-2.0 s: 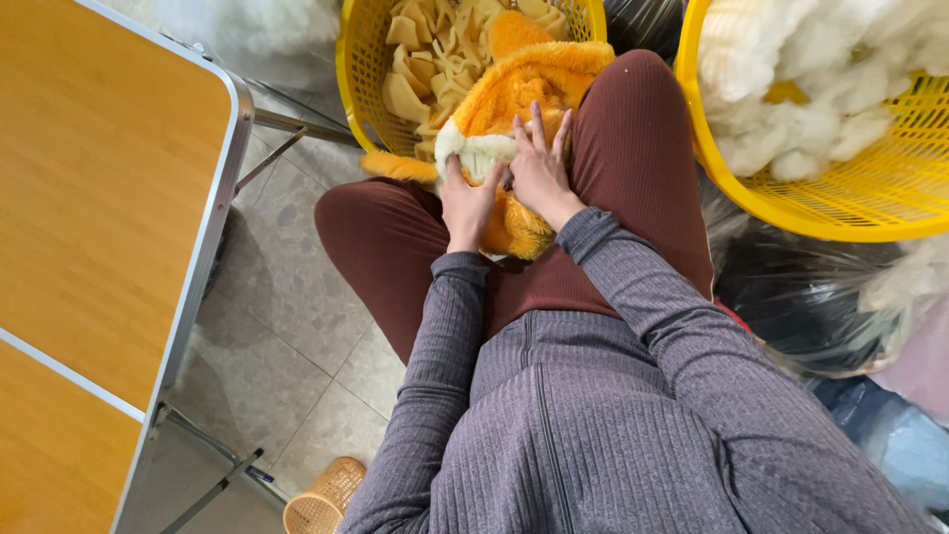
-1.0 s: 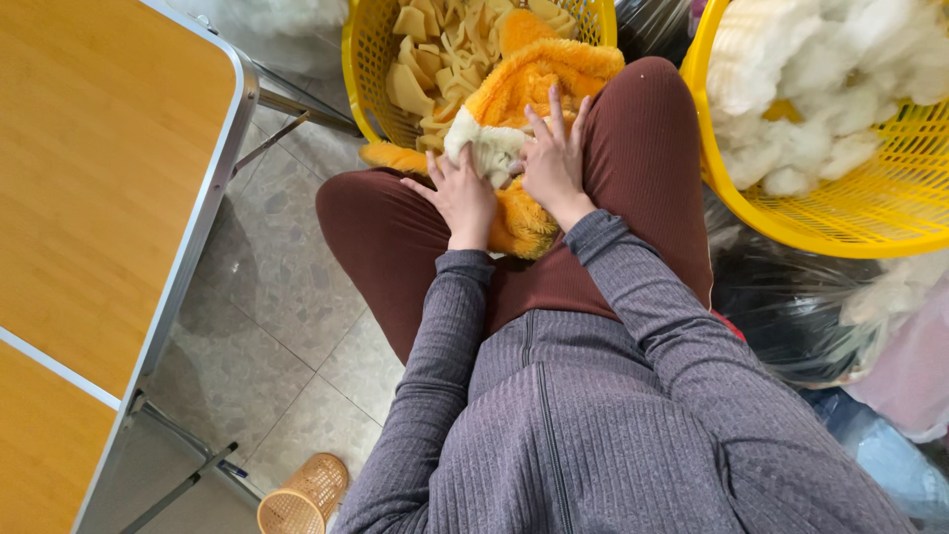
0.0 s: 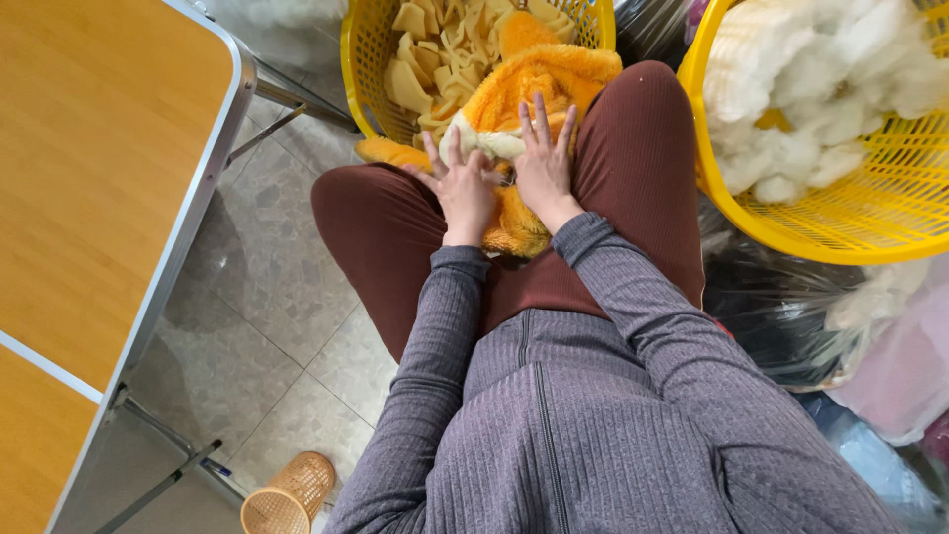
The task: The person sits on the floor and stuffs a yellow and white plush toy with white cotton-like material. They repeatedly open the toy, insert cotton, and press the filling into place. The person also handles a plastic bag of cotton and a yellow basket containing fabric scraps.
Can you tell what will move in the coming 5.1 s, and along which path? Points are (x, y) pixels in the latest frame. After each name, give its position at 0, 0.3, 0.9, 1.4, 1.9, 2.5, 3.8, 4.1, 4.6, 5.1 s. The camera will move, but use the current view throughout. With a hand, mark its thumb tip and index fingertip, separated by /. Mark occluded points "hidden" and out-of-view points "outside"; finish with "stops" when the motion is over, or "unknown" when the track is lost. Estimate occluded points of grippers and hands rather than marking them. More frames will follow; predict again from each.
left hand: (490, 174)/(487, 173) (488, 196)/(483, 198) (482, 180)/(481, 178) (518, 181)/(514, 170) (509, 182)/(513, 161) (510, 185)/(513, 159) (515, 167)/(502, 156) (503, 181)/(510, 166) (479, 164)/(482, 168) (508, 171)/(503, 177)
right hand: (525, 164)/(531, 172) (524, 189)/(534, 179) (527, 179)/(532, 176) (523, 160)/(525, 143) (549, 153)/(563, 125) (555, 143)/(569, 128) (526, 146)/(526, 142) (528, 141)/(520, 141) (543, 147)/(528, 153) (528, 161)/(535, 156)

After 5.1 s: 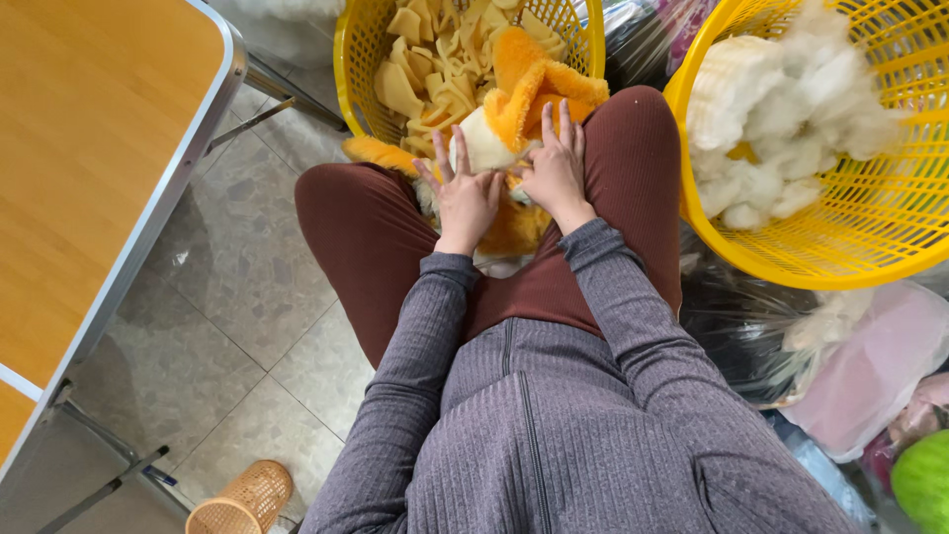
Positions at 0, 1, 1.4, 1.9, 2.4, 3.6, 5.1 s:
left hand: (503, 177)/(497, 182) (462, 159)/(466, 158) (493, 200)/(497, 202) (504, 177)/(502, 171) (491, 172)/(502, 156) (482, 178)/(482, 147) (486, 178)/(474, 152)
right hand: (522, 169)/(529, 164) (515, 144)/(503, 142) (521, 142)/(537, 139) (509, 159)/(529, 156) (523, 157)/(525, 153) (519, 170)/(499, 145) (508, 168)/(510, 163)

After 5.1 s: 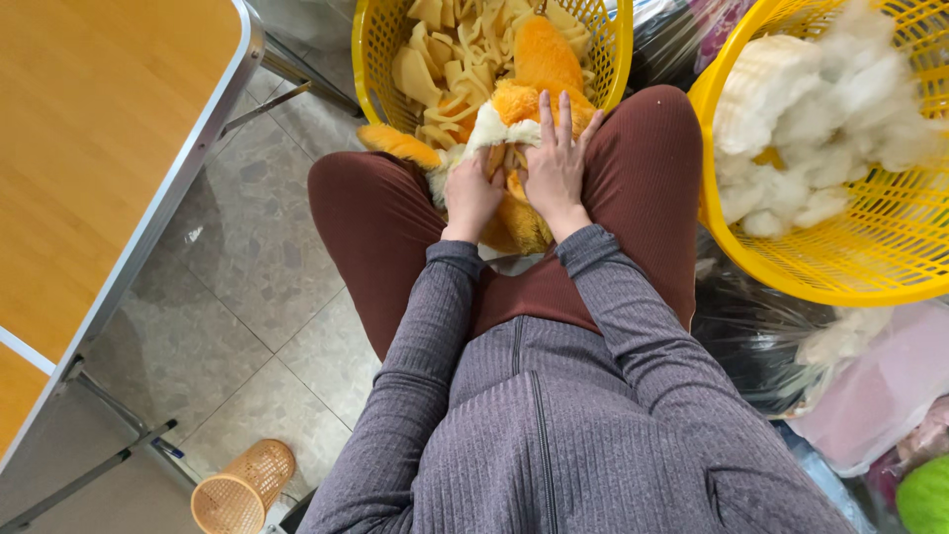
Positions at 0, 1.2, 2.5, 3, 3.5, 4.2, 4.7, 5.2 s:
rectangular yellow foam piece: hidden (439, 114) (447, 89) stops
left hand: (501, 172)/(490, 145) (430, 121)/(441, 117) (496, 171)/(493, 167) (500, 179)/(496, 180) (499, 177)/(495, 171) (505, 172)/(497, 167) (491, 174)/(491, 157) (502, 167)/(494, 155)
right hand: (524, 162)/(526, 157) (516, 165)/(519, 153) (502, 166)/(521, 156) (519, 156)/(527, 153) (519, 160)/(525, 153) (526, 181)/(537, 167) (512, 174)/(525, 159) (521, 161)/(529, 159)

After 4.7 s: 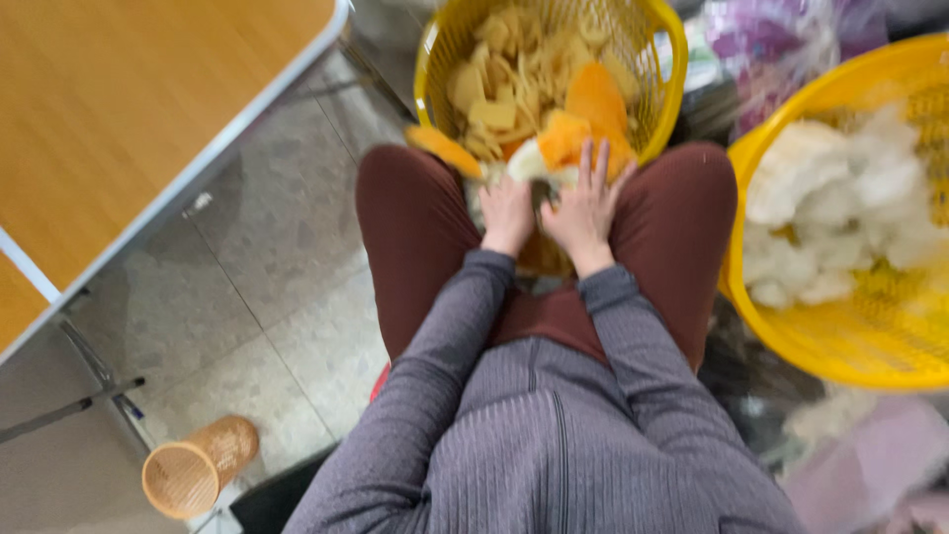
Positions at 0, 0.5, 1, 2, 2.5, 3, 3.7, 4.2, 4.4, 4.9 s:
left hand: (523, 199)/(526, 183) (536, 195)/(530, 181) (545, 184)/(533, 166) (535, 187)/(531, 177) (532, 194)/(528, 177) (548, 188)/(545, 162) (533, 192)/(527, 184) (511, 198)/(506, 196) (529, 203)/(522, 209) (539, 203)/(529, 196)
right hand: (546, 203)/(560, 191) (555, 193)/(563, 193) (572, 191)/(567, 192) (566, 200)/(562, 189) (559, 199)/(564, 193) (577, 190)/(573, 190) (576, 191)/(567, 188) (548, 220)/(545, 207) (563, 188)/(560, 184) (568, 175)/(574, 170)

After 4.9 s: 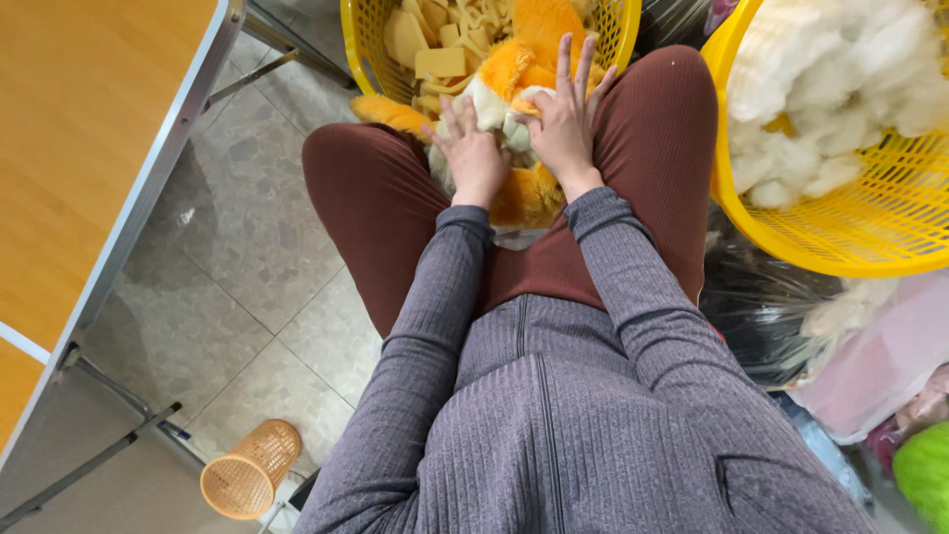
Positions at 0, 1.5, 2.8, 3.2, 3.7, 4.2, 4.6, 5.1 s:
orange and white plush toy: (510, 119) (509, 108) (516, 116) (509, 111) (501, 113) (502, 114) (502, 114) (505, 100)
left hand: (503, 150)/(491, 146) (498, 152)/(495, 154) (531, 157)/(481, 106) (471, 124)/(454, 103) (467, 147)/(460, 109) (481, 133)/(467, 136) (473, 149)/(458, 112) (481, 139)/(475, 106)
right hand: (524, 113)/(530, 107) (540, 138)/(526, 126) (550, 91)/(573, 90) (491, 211)/(492, 175) (497, 140)/(505, 141) (513, 122)/(515, 102) (504, 141)/(511, 136) (520, 122)/(525, 120)

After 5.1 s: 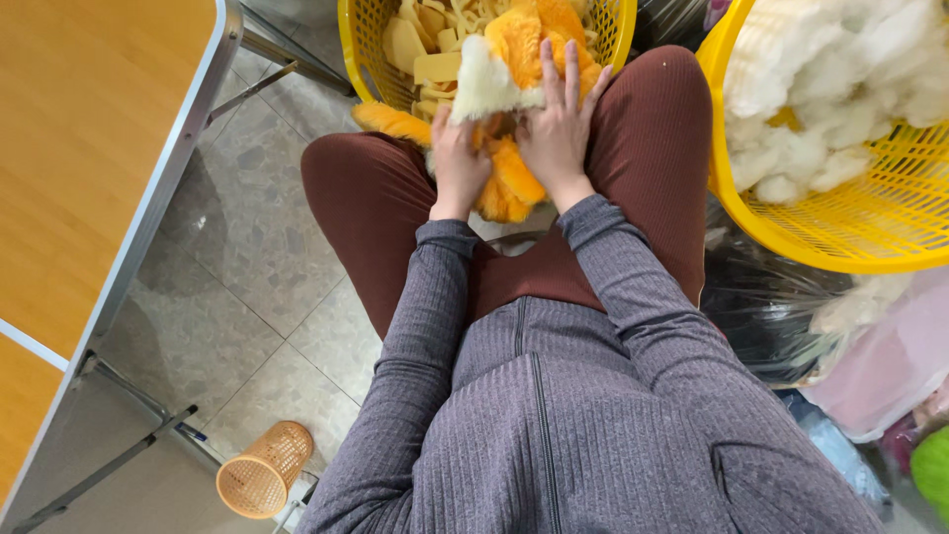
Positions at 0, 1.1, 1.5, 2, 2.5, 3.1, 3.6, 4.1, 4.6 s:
orange and white plush toy: (507, 107) (508, 117) (491, 134) (507, 130) (566, 106) (569, 102) (539, 112) stops
left hand: (484, 145)/(478, 114) (480, 154)/(468, 120) (477, 155)/(469, 139) (487, 162)/(480, 132) (552, 142)/(549, 130) (561, 140)/(564, 107) (528, 133)/(517, 118) (522, 142)/(522, 125) (535, 115)/(525, 123)
right hand: (523, 127)/(527, 126) (503, 143)/(520, 143) (504, 154)/(509, 159) (502, 162)/(517, 157) (568, 139)/(593, 91) (568, 131)/(568, 113) (548, 130)/(557, 131) (545, 120)/(553, 120) (543, 131)/(544, 115)

